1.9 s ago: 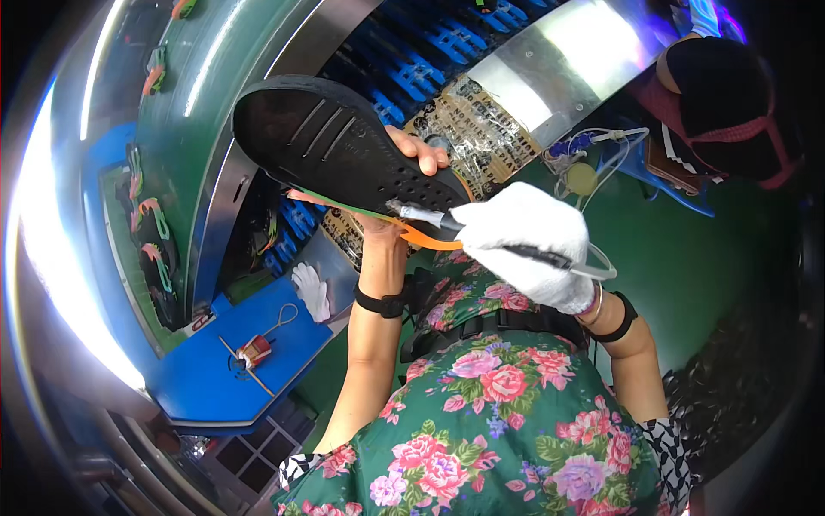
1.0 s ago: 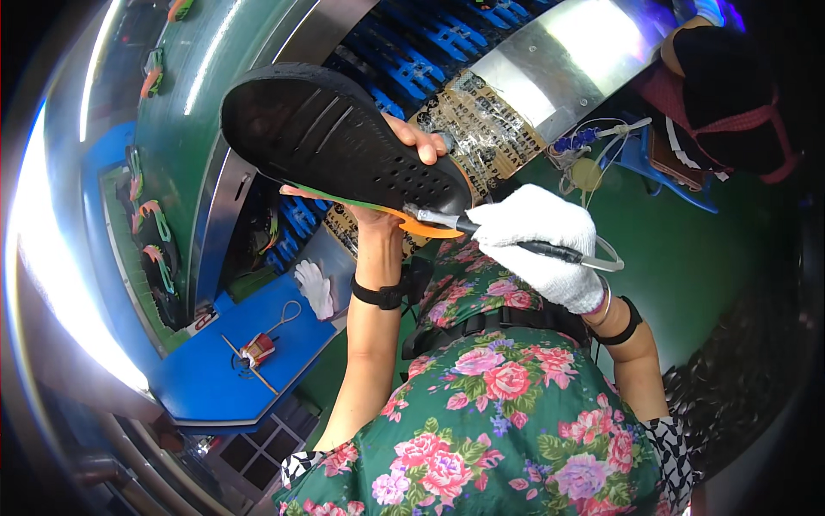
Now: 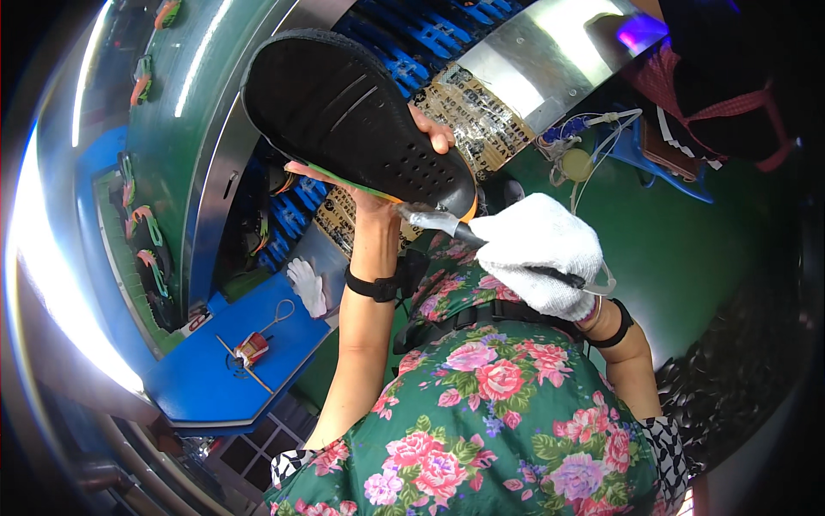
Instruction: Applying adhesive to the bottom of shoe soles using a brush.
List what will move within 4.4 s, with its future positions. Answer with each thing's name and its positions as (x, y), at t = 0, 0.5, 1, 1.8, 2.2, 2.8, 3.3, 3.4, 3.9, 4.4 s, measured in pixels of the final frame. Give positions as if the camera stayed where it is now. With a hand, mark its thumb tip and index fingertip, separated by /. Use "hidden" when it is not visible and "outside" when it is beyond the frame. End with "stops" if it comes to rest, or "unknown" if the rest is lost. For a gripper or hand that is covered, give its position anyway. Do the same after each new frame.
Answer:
adhesive brush with feed tube: (485, 245) (497, 245) (506, 246) (499, 256) (495, 272) (486, 257) (517, 198) (524, 178) (515, 189) (464, 146)
black shoe sole with orange-green trim: (357, 126) (360, 131) (366, 133) (384, 134) (395, 131) (472, 143) (438, 144) stops
left hand: (280, 183)/(409, 121) (284, 189)/(414, 125) (291, 183)/(418, 128) (293, 186)/(426, 132) (298, 162)/(437, 121) (378, 111)/(487, 130) (396, 117)/(462, 128) (404, 135)/(452, 127) (378, 156)/(433, 138) (395, 157)/(467, 134)
right hand: (486, 269)/(478, 253) (500, 261)/(498, 247) (507, 259)/(506, 244) (501, 262)/(499, 257) (498, 280)/(496, 264) (494, 283)/(472, 271) (516, 212)/(516, 198) (516, 188)/(514, 167) (504, 200)/(498, 179) (480, 176)/(451, 146)

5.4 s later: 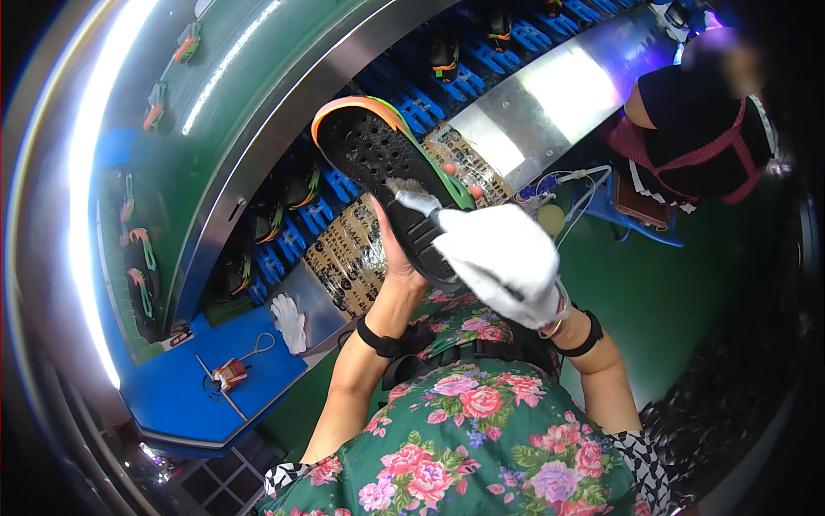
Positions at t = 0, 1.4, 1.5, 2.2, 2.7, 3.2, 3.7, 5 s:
adhesive brush with feed tube: (458, 237) (449, 310) (452, 283) (451, 287) (457, 250) (440, 219) (442, 231) (506, 211)
black shoe sole with orange-green trim: (400, 187) (396, 176) (402, 173) (436, 183) (419, 168) (289, 223) hidden hidden
left hand: (363, 190)/(451, 165) (335, 187)/(423, 154) (339, 187)/(426, 158) (374, 177)/(434, 178) (368, 168)/(428, 155) (249, 283)/(311, 204) (180, 243)/(187, 209) (265, 145)/(233, 119)
right hand: (460, 260)/(451, 242) (452, 323)/(439, 310) (459, 298)/(446, 283) (456, 308)/(439, 301) (457, 259)/(448, 246) (453, 234)/(448, 218) (439, 238)/(430, 223) (507, 211)/(502, 197)

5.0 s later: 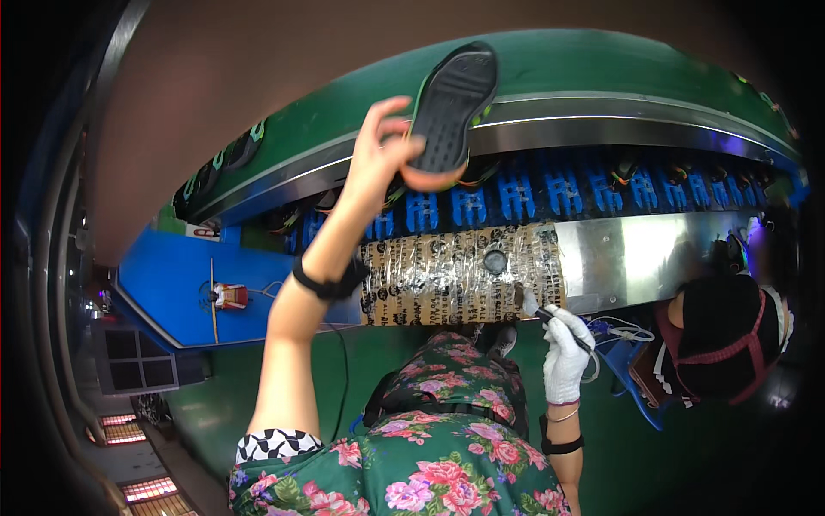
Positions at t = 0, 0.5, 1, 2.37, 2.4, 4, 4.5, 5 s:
adhesive brush with feed tube: (554, 324) (518, 307) (515, 290) (511, 325) (513, 324) (507, 356) (520, 354) (530, 356)
black shoe sole with orange-green trim: (449, 114) (462, 257) (481, 283) (481, 270) (480, 272) (473, 244) (481, 242) (491, 237)
left hand: (420, 149)/(403, 102) (455, 299)/(481, 264) (421, 262)/(493, 258) (444, 254)/(510, 275) (453, 256)/(511, 283) (444, 254)/(505, 268) (452, 251)/(511, 267) (454, 244)/(521, 261)
right hand: (555, 323)/(558, 311) (518, 325)/(528, 310) (511, 313)/(514, 309) (503, 346)/(504, 323) (507, 343)/(511, 319) (504, 364)/(507, 357) (513, 363)/(518, 352) (524, 363)/(531, 355)

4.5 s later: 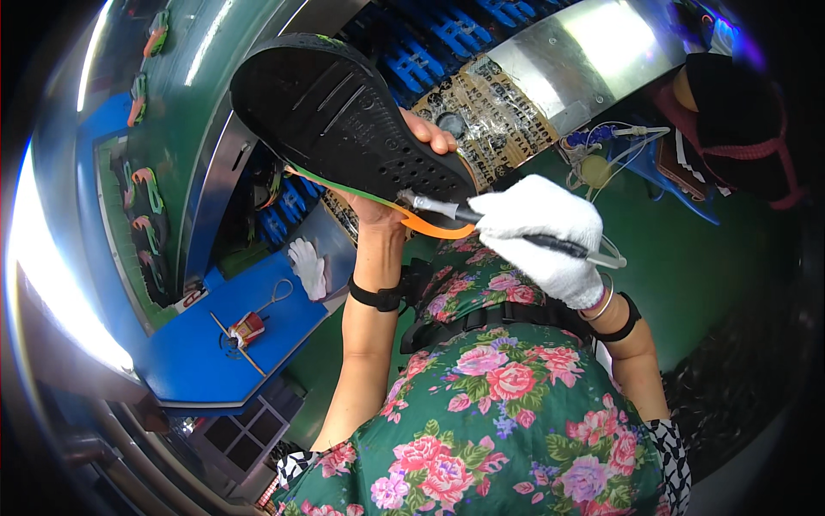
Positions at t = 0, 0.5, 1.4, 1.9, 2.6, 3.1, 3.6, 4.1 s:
adhesive brush with feed tube: (492, 223) (508, 219) (501, 244) (520, 225) (521, 240) (519, 267) (510, 245) (574, 153)
black shoe sole with orange-green trim: (351, 132) (355, 118) (396, 110) (397, 110) (417, 100) (469, 113) (514, 146) (480, 129)
left hand: (323, 167)/(413, 132) (319, 158)/(416, 117) (318, 154)/(449, 114) (334, 156)/(450, 114) (341, 137)/(469, 118) (340, 105)/(495, 92) (471, 103)/(505, 130) (440, 101)/(511, 113)
right hand: (492, 239)/(486, 224) (507, 231)/(508, 218) (505, 257)/(506, 245) (523, 244)/(524, 225) (522, 246)/(524, 236) (522, 285)/(516, 265) (512, 267)/(492, 259) (568, 160)/(567, 132)

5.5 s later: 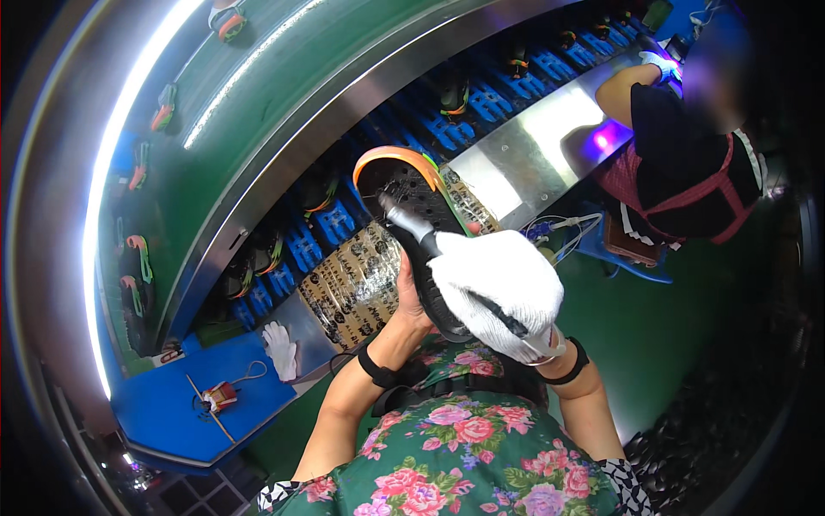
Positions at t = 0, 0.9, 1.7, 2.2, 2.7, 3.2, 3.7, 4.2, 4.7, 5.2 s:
adhesive brush with feed tube: (449, 264) (456, 293) (452, 333) (444, 324) (434, 344) (448, 286) (490, 273) (452, 275) (432, 284) (437, 286)
black shoe sole with orange-green trim: (419, 239) (379, 222) (367, 218) (401, 219) (410, 218) (411, 229) (288, 273) (181, 286) (162, 246) (159, 235)
left hand: (399, 242)/(464, 226) (356, 240)/(423, 194) (332, 226)/(426, 190) (343, 221)/(425, 206) (348, 220)/(415, 209) (365, 232)/(417, 221) (250, 300)/(296, 259) (157, 327)/(176, 261) (166, 268)/(131, 287) (146, 213)/(128, 201)
right hand: (454, 301)/(448, 252) (461, 312)/(448, 295) (451, 341)/(447, 332) (451, 337)/(439, 325) (438, 355)/(430, 344) (433, 301)/(410, 284) (500, 275)/(491, 256) (453, 275)/(443, 260) (434, 284)/(427, 272) (438, 286)/(431, 276)

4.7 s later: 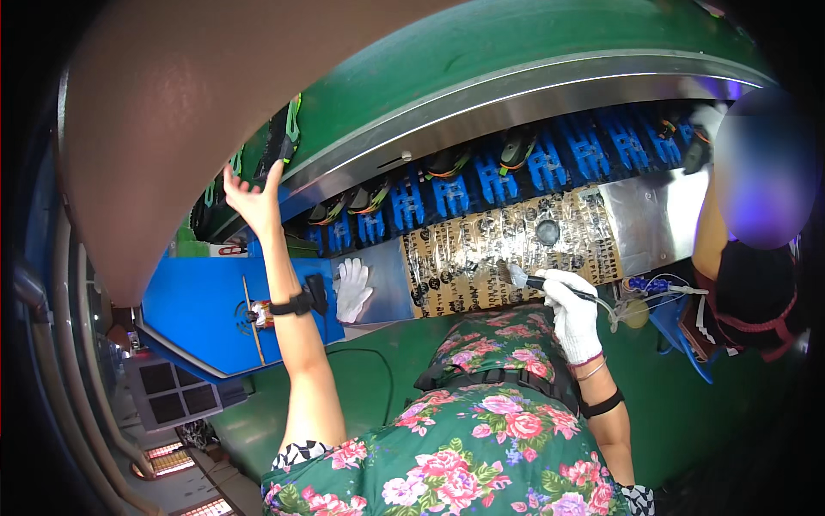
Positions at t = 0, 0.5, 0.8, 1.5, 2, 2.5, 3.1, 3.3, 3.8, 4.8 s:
adhesive brush with feed tube: (549, 286) (551, 290) (562, 290) (568, 299) (569, 301) (588, 313) (622, 308) (632, 307) (634, 293) (642, 258)
black shoe sole with orange-green trim: hidden hidden hidden hidden hidden hidden hidden hidden outside (580, 245)
left hand: (277, 163)/(226, 167) (271, 102)/(253, 84) (286, 80)/(283, 69) (271, 87)/(281, 79) (378, 54)/(374, 15) (475, 10)/outside outside outside outside (578, 263)/(587, 239)
right hand: (552, 288)/(549, 274) (552, 291)/(549, 279) (560, 290)/(559, 278) (567, 298)/(568, 286) (568, 302)/(568, 290) (586, 310)/(588, 299) (621, 307)/(622, 299) (631, 304)/(630, 296) (635, 292)/(632, 280) (643, 278)/(654, 258)

